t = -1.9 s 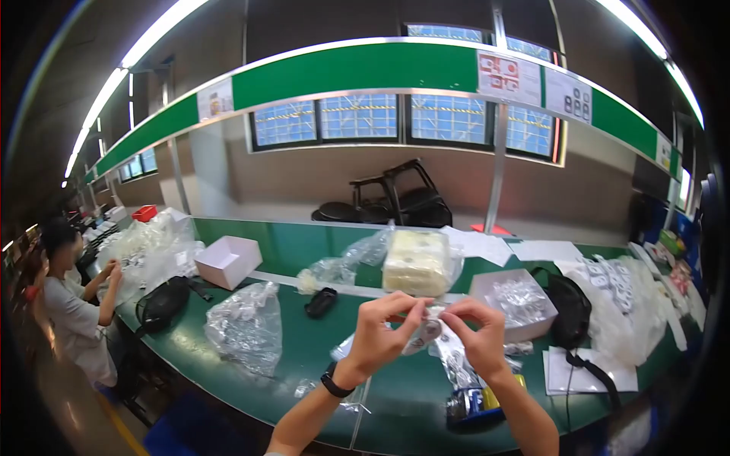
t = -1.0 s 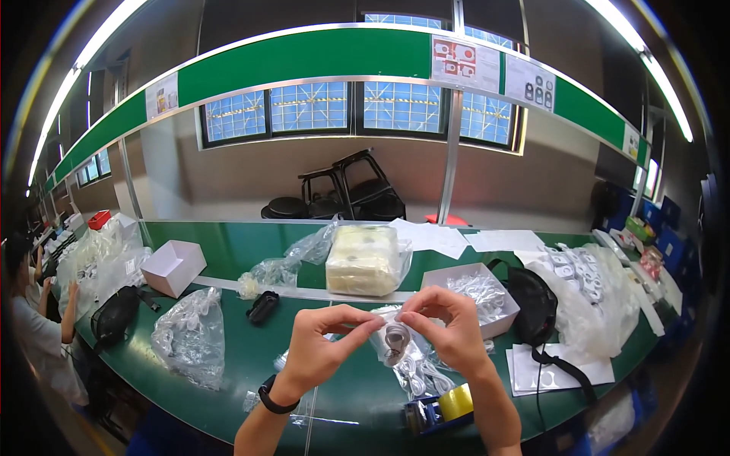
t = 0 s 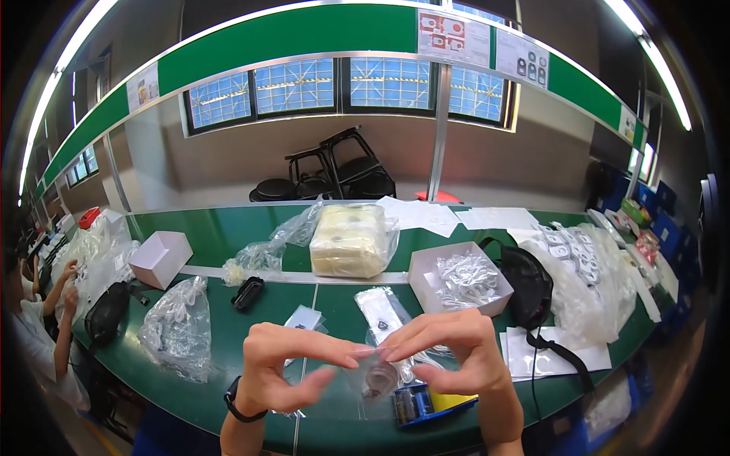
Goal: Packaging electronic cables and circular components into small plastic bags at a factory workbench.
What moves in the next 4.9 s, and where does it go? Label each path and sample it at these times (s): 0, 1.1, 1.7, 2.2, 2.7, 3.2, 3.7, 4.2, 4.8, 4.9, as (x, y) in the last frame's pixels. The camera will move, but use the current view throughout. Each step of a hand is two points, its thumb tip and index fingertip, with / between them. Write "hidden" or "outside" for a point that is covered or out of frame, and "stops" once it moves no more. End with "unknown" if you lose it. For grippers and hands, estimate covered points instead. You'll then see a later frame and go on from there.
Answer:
small clear bag with coiled white cable: hidden (405, 366) (376, 295) (361, 295) (363, 313) (333, 352) (235, 360) (245, 378) stops
left hand: (334, 368)/(349, 361) (339, 328)/(323, 300) (370, 301)/(366, 291) (339, 280)/(345, 275) (345, 308)/(348, 293) (316, 345)/(314, 341) (212, 358)/(217, 356) (215, 363)/(221, 361) (220, 368)/(225, 368) (221, 371)/(226, 371)
right hand: (411, 366)/(395, 360) (392, 363)/(407, 353) (360, 314)/(378, 306) (347, 298)/(350, 288) (361, 299)/(353, 290) (333, 336)/(330, 331) (337, 332)/(337, 330) (309, 393)/(314, 391) (310, 403)/(309, 391) (315, 407)/(311, 394)

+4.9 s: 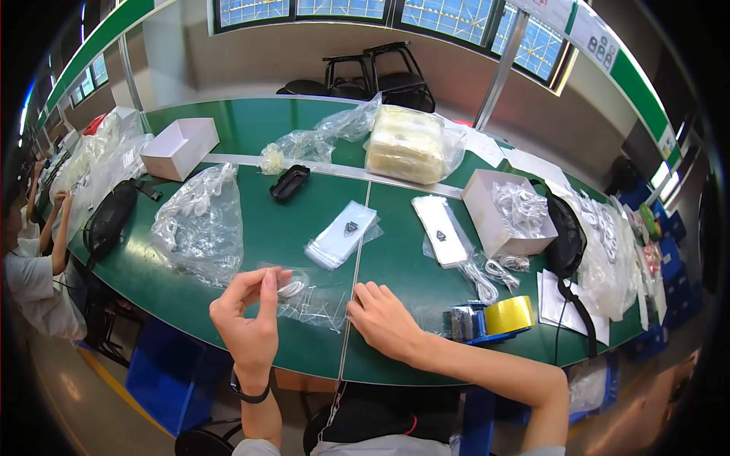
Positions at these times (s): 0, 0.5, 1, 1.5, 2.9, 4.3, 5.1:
small clear bag with coiled white cable: (290, 286) (324, 298) (413, 317) (432, 315) (448, 360) hidden hidden
small clear bag with coiled white cable: (480, 284) (480, 284) (480, 284) (480, 284) (480, 284) (473, 261) (399, 325)
left hand: (270, 274)/(276, 273) (308, 283)/(313, 285) (388, 299)/(396, 290) (414, 301)/(419, 288) (444, 353)/(450, 341) (362, 303)/(367, 298) (397, 284)/(407, 274)
right hand: (357, 322)/(356, 306) (377, 328)/(375, 296) (431, 300)/(435, 296) (459, 304)/(459, 290) (468, 355)/(473, 343) (463, 248)/(472, 242) (404, 320)/(387, 311)

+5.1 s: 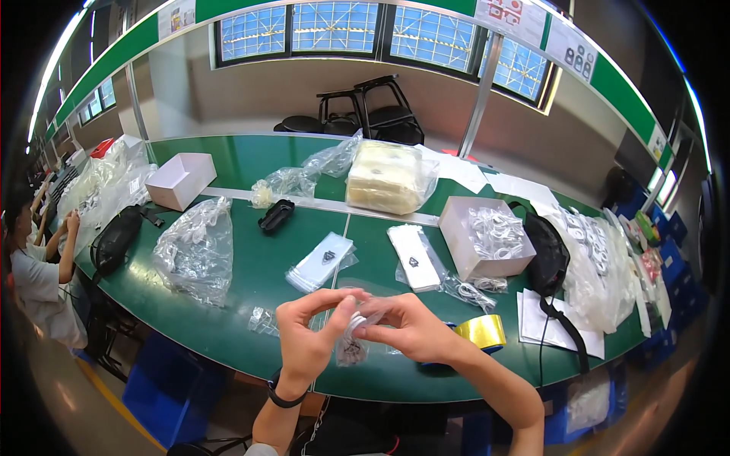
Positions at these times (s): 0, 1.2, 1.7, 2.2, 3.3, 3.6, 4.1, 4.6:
small clear bag with coiled white cable: (355, 339) (380, 350) (381, 344) (353, 333) (236, 344) (244, 348) (315, 342) (363, 355)
left hand: (348, 300)/(361, 293) (368, 344)/(369, 335) (374, 337)/(376, 330) (336, 326)/(339, 324) (226, 349)/(231, 348) (234, 354)/(238, 353) (301, 339)/(310, 337) (343, 347)/(349, 338)
right hand: (358, 333)/(345, 326) (390, 342)/(379, 327) (392, 329)/(391, 323) (388, 288)/(379, 287) (339, 330)/(343, 326) (349, 337)/(347, 330) (348, 341)/(336, 324) (377, 351)/(378, 343)

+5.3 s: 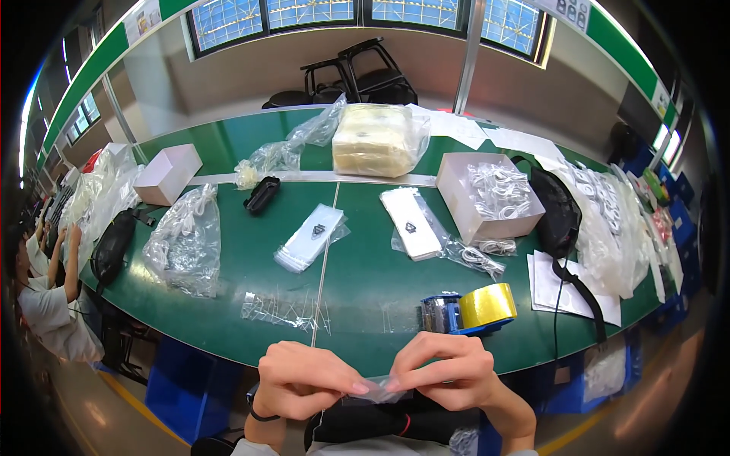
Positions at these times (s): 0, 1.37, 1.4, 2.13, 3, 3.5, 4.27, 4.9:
small clear bag with coiled white cable: (378, 390) (472, 241) (481, 223) hidden hidden hidden hidden hidden
small clear bag with coiled white cable: (479, 261) (479, 261) (479, 261) (462, 253) (336, 305) (315, 324) (344, 328) (337, 335)
left hand: (333, 389)/(358, 383) (341, 341)/(343, 334) (341, 340)/(343, 333) (325, 333)/(328, 331) (334, 291)/(335, 272) (338, 305)/(341, 298) (334, 308)/(343, 301) (347, 327)/(345, 315)
right hand: (415, 380)/(393, 380) (509, 209)/(507, 215) (514, 198)/(511, 203) (467, 262)/(475, 251) (336, 318)/(358, 299) (348, 306)/(330, 291) (364, 299)/(363, 290) (355, 320)/(351, 310)

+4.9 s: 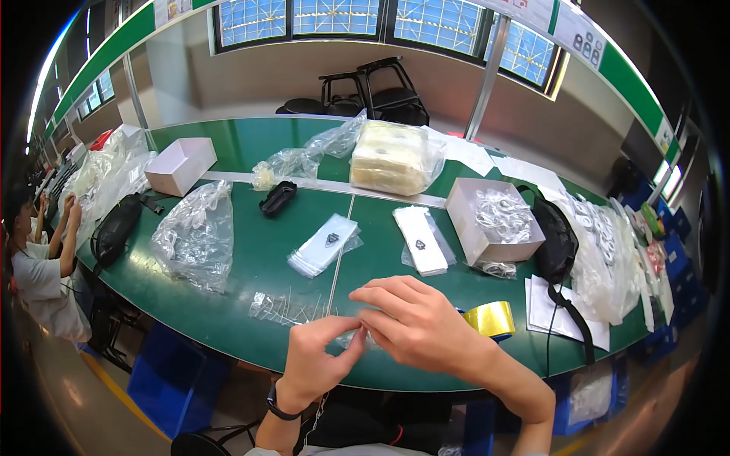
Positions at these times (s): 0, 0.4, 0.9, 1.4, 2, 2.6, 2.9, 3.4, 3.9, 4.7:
small clear bag with coiled white cable: (356, 336) (360, 331) (255, 374) (262, 367) (320, 343) (365, 339) (378, 348) (383, 364) (378, 366) (387, 397)
left hand: (362, 331)/(361, 320) (349, 323)/(355, 321) (243, 353)/(250, 352) (243, 349)/(252, 349) (310, 328)/(311, 320) (349, 321)/(353, 316) (352, 334)/(363, 333) (375, 362)/(374, 341) (368, 354)/(369, 350) (361, 395)/(382, 392)
right hand: (373, 324)/(371, 314) (387, 290)/(385, 289) (354, 313)/(357, 312) (351, 319)/(353, 309) (342, 372)/(340, 336) (379, 343)/(385, 338) (390, 343)/(398, 340) (395, 355)/(402, 350) (402, 358)/(404, 348) (423, 393)/(413, 389)

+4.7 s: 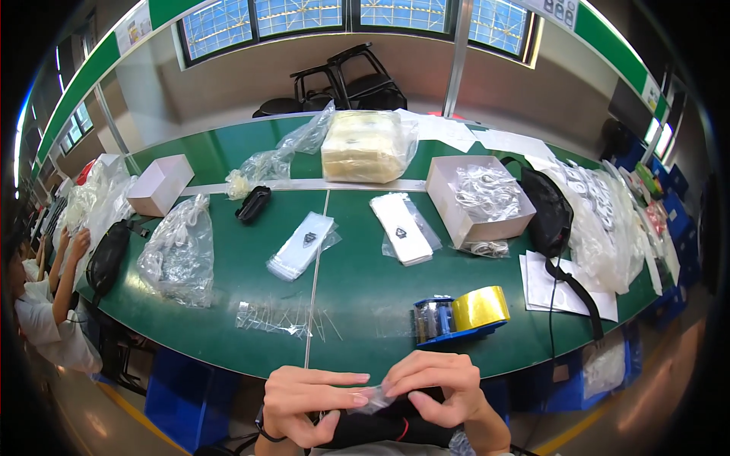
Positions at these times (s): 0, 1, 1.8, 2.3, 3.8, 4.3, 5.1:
small clear bag with coiled white cable: (486, 249) (484, 247) (382, 331) (353, 340) (350, 370) (314, 400) (312, 394)
left hand: (341, 401)/(359, 397) (333, 355)/(332, 342) (366, 332)/(359, 301) (330, 321)/(340, 311) (349, 365)/(349, 360) (299, 391)/(300, 386) (296, 384)/(298, 383)
right hand: (407, 395)/(391, 393) (496, 228)/(501, 215) (387, 350)/(400, 334) (343, 356)/(364, 341) (367, 348)/(365, 342) (358, 312)/(361, 309) (351, 338)/(348, 327)

